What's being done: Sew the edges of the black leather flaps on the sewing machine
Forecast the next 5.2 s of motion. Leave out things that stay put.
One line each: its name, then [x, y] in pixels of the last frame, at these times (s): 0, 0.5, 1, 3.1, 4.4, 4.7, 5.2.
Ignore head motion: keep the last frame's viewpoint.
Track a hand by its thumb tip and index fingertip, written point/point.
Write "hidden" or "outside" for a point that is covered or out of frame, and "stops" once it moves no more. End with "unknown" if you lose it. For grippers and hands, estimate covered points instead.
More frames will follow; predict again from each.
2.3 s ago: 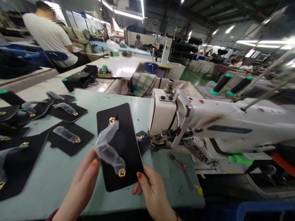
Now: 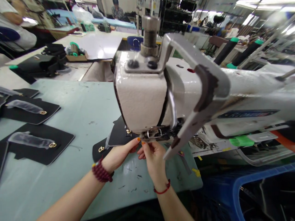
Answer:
black leather flap with wrapped handle: [122, 132] [123, 130] [124, 128] [114, 142] [119, 156] [121, 155] [121, 155]
black leather flap with wrapped handle: [102, 149] [102, 149] [102, 149] [102, 149] [102, 149] [102, 149] [87, 113]
pink thread snips: [181, 153] [181, 153] [181, 153] [181, 153] [181, 153] [176, 152] [163, 182]
right hand: [143, 140]/[141, 150] [140, 148]/[138, 154] [135, 157]/[134, 168] [138, 141]/[140, 155] [150, 146]/[149, 159] [178, 152]/[177, 147] [167, 174]/[160, 174]

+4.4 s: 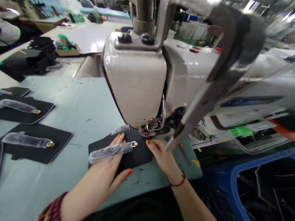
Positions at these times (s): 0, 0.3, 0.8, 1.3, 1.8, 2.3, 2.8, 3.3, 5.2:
black leather flap with wrapped handle: [120, 152] [122, 150] [122, 150] [122, 150] [122, 150] [122, 150] [123, 148] [110, 150] [109, 142]
black leather flap with wrapped handle: [120, 130] [120, 130] [75, 110] [66, 118] [68, 97] [114, 64] hidden hidden hidden
pink thread snips: [180, 146] [176, 144] [166, 169] [125, 143] [123, 138] [158, 146] [179, 151] stops
left hand: [127, 171]/[130, 146] [108, 139]/[111, 134] [77, 121]/[82, 122] [57, 136]/[63, 133] [55, 112]/[57, 118] [116, 97]/[120, 93] [137, 146]/[133, 127] [135, 146]/[135, 134] [137, 139]/[139, 130]
right hand: [150, 140]/[150, 153] [178, 145]/[177, 140] [168, 166]/[161, 167] [130, 140]/[127, 149] [129, 137]/[126, 145] unknown

